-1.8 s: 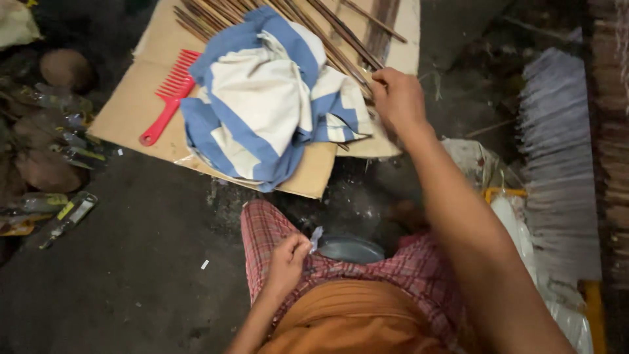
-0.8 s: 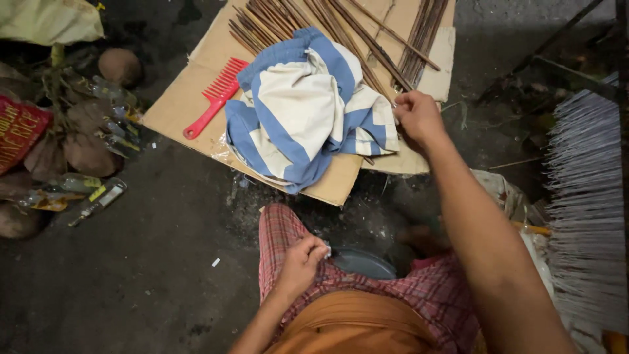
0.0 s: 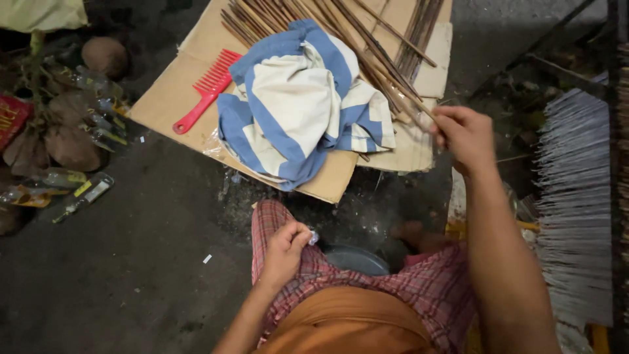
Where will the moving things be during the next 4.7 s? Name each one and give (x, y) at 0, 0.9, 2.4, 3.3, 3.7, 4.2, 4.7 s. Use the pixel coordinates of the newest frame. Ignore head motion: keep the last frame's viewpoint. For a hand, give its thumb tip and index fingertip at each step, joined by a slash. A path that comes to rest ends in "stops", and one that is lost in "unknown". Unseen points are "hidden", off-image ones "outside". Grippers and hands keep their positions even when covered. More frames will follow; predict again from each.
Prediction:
thin brown wooden stick: (387, 65) (362, 244) hidden hidden outside (626, 281) (402, 195)
small bunch of white string loops: (313, 237) (292, 197) outside outside outside (548, 336) (429, 271)
wooden stick with thick white string fringe: hidden hidden outside outside outside (461, 249) (378, 249)
left hand: (310, 233)/(311, 236) (277, 193)/(278, 197) (364, 286)/(370, 271) (407, 294)/(414, 284) (408, 294)/(412, 282) (407, 219)/(404, 178) (339, 193)/(339, 191)
right hand: (437, 117)/(435, 109) (436, 291)/(429, 280) outside outside outside (524, 349)/(532, 328) (439, 304)/(431, 287)

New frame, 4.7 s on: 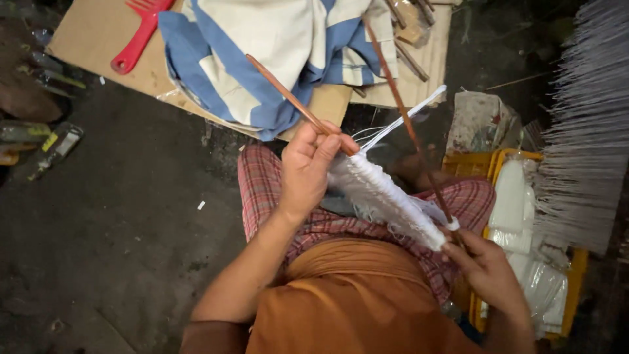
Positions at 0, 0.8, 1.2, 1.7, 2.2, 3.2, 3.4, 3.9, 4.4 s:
thin brown wooden stick: (412, 133) (499, 134) (496, 123) (479, 137) (477, 138) (404, 195) (400, 190) (321, 134) (467, 73)
small bunch of white string loops: (437, 214) (491, 233) (492, 229) (484, 237) (473, 233) (455, 246) (452, 243) (440, 207) (487, 179)
wooden stick with thick white string fringe: (383, 197) (411, 217) (412, 211) (398, 226) (396, 226) (391, 252) (387, 248) (378, 238) (401, 210)
left hand: (337, 137)/(337, 133) (348, 168)/(348, 146) (331, 154)/(321, 119) (260, 122)/(243, 107) (238, 114)/(247, 116) (335, 170)/(326, 135) (304, 116)/(314, 117) (445, 223)/(461, 199) (381, 189)/(377, 191)
right hand: (446, 248)/(438, 230) (493, 263)/(490, 242) (494, 259)/(488, 238) (482, 265)/(481, 250) (477, 257)/(469, 245) (459, 267)/(446, 269) (456, 260)/(440, 262) (444, 220)/(434, 229) (512, 200)/(488, 194)

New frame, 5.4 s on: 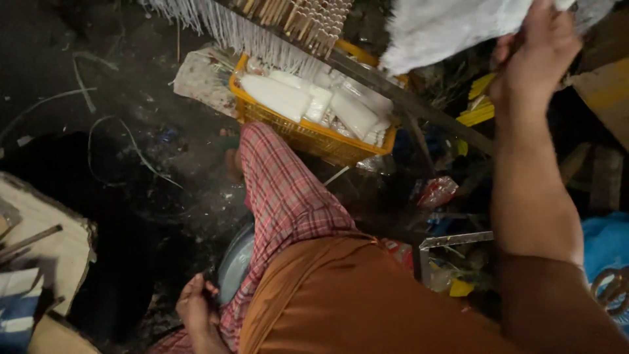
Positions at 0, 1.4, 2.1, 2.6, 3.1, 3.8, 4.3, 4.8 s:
thin brown wooden stick: hidden (354, 52) (128, 238) (100, 314) (78, 337) (99, 310) stops
small bunch of white string loops: hidden (363, 64) (150, 235) (97, 301) (113, 310) (115, 308) (103, 311) (115, 307)
wooden stick with thick white string fringe: (447, 25) (427, 84) hidden hidden hidden hidden hidden hidden
left hand: (199, 274)/(202, 275) (219, 266)/(213, 253) outside outside outside (89, 323)/outside (87, 318)/(101, 348) (91, 312)/(106, 343)
right hand: outside/(533, 34) (334, 102)/(334, 94) (148, 198)/(158, 204) (167, 95)/(170, 89) (125, 272)/(134, 280) (128, 281)/(109, 279) (125, 289)/(112, 281) (137, 289)/(126, 269)

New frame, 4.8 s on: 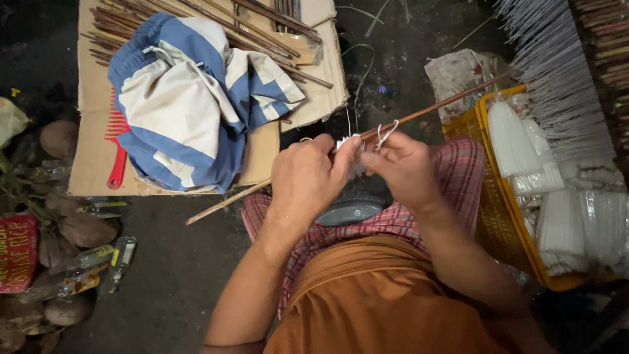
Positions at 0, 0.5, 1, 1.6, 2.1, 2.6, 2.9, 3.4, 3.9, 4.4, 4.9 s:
thin brown wooden stick: (352, 144) (353, 143) (349, 146) (358, 147) (361, 150) (339, 150) (333, 137) (355, 129) (368, 130) (359, 132) (359, 129)
small bunch of white string loops: (349, 152) (354, 151) (350, 154) (354, 157) (371, 167) (345, 164) (334, 163) (353, 149) (353, 148) (347, 145) (337, 147)
left hand: (354, 142)/(328, 163) (354, 143)/(329, 162) (344, 149)/(331, 153) (354, 148)/(337, 140) (350, 156)/(344, 160) (335, 152)/(328, 155) (332, 139)/(324, 142) (347, 137)/(334, 144) (342, 148)/(321, 153) (341, 143)/(314, 161) (341, 140)/(309, 160)
right hand: (359, 157)/(368, 141) (380, 139)/(377, 140) (393, 135)/(389, 136) (427, 140)/(413, 142) (479, 127)/(475, 134) (458, 138)/(453, 148) (426, 156)/(422, 162) (388, 156)/(386, 155) (378, 116)/(378, 124) (359, 147)/(358, 127) (363, 145)/(360, 139)

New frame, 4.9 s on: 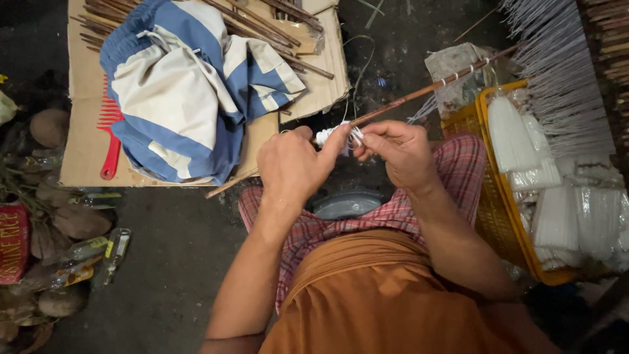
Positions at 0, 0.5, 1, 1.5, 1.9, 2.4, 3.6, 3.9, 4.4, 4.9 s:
thin brown wooden stick: (362, 120) (363, 123) (362, 123) (362, 126) (361, 127) (360, 130) (360, 128) (358, 128) (357, 129) (353, 129)
left hand: (344, 131)/(310, 150) (344, 134)/(313, 154) (342, 135)/(313, 154) (342, 136)/(317, 156) (339, 135)/(317, 156) (345, 134)/(319, 159) (335, 139)/(315, 158) stops
right hand: (365, 136)/(362, 130) (363, 135)/(361, 130) (385, 119)/(375, 121) (353, 141)/(353, 135) (367, 134)/(363, 133) (351, 145)/(352, 137) (384, 125)/(377, 124) (389, 123)/(385, 125) (407, 115)/(401, 120) (402, 121)/(392, 120)

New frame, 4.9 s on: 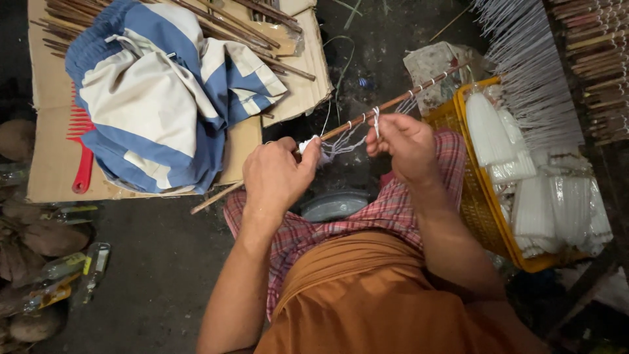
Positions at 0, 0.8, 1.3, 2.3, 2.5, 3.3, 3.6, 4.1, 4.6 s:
right hand: (384, 121)/(374, 120) (380, 119)/(374, 119) (398, 109)/(389, 116) (397, 111)/(392, 111) (396, 109)/(391, 108) (379, 121)/(377, 117) (358, 145)/(355, 141) (367, 147)/(371, 146) (402, 119)/(417, 82)

